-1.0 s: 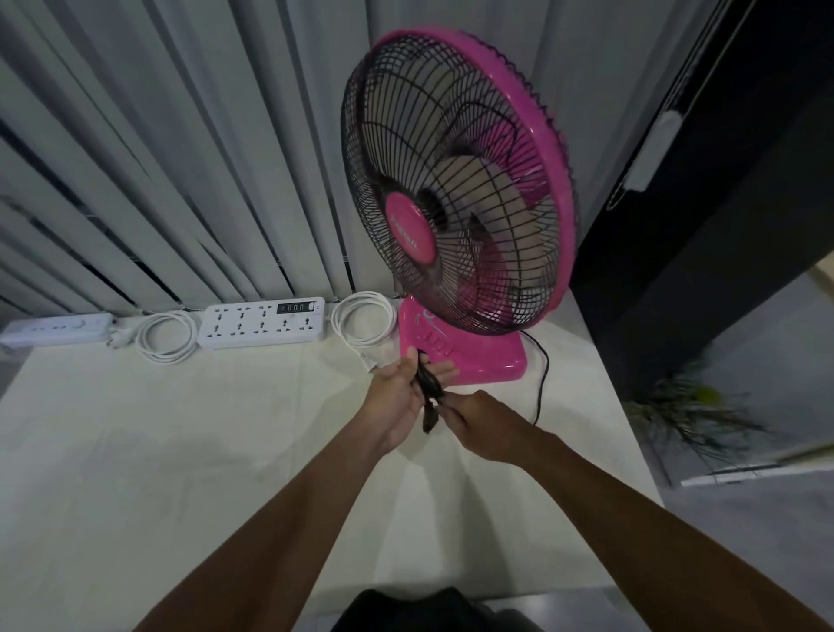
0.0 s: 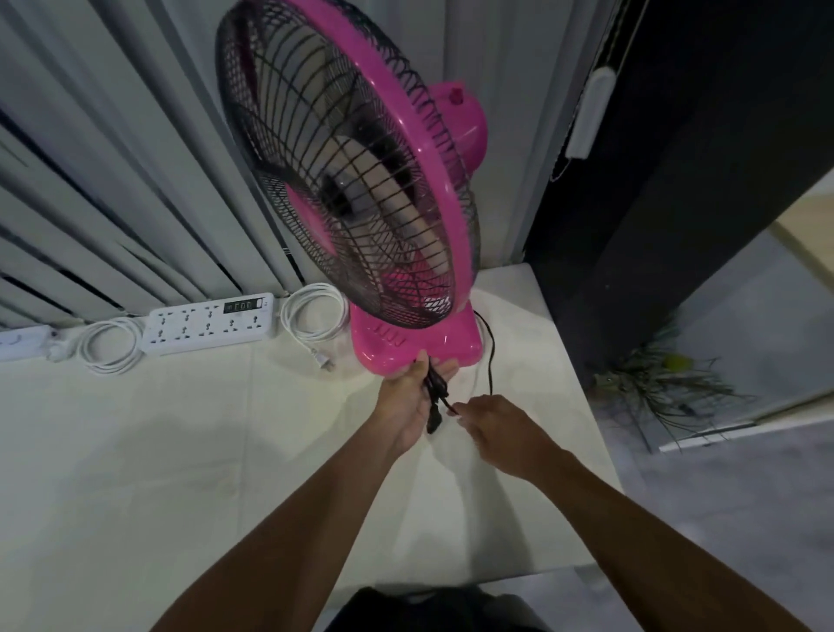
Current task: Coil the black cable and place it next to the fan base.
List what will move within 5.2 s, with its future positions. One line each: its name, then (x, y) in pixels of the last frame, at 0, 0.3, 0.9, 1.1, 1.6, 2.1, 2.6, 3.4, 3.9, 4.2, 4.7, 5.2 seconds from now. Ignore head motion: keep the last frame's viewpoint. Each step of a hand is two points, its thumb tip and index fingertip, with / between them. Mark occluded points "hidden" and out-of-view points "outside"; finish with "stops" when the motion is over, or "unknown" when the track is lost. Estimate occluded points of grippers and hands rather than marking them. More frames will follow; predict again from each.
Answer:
black fan power cable with plug: (435, 390) (468, 391) (479, 396) (476, 397) (486, 381) (482, 387) (491, 382) (492, 373) (492, 373) (492, 368) (505, 374) (515, 366)
left hand: (427, 354)/(440, 363) (458, 364)/(467, 388) (468, 337)/(497, 390) (464, 340)/(485, 392) (456, 415)/(466, 415) (471, 375)/(468, 370) (481, 367)/(475, 367) (482, 373)/(495, 378) (456, 363)/(455, 362) (453, 360)/(453, 359) (500, 374)/(504, 402) (507, 359)/(497, 364)
right hand: (465, 419)/(453, 409) (471, 415)/(473, 410) (484, 381)/(472, 367) (486, 378)/(468, 372) (497, 355)/(488, 364) (493, 365)/(477, 362) (495, 360)/(494, 376) (503, 351)/(498, 359) (509, 352)/(494, 359) (510, 346)/(498, 348) (525, 352)/(507, 351) (536, 353)/(540, 358)

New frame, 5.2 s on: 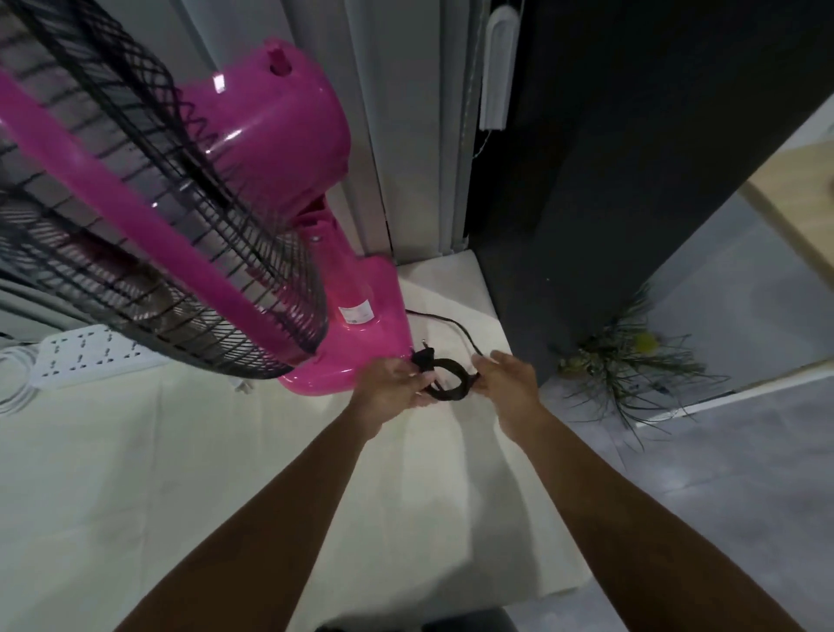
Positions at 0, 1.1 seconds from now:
black fan power cable with plug: (447, 378) (433, 340)
left hand: (433, 375)/(424, 380) (411, 387)/(417, 346)
right hand: (473, 361)/(480, 364) (435, 358)/(451, 359)

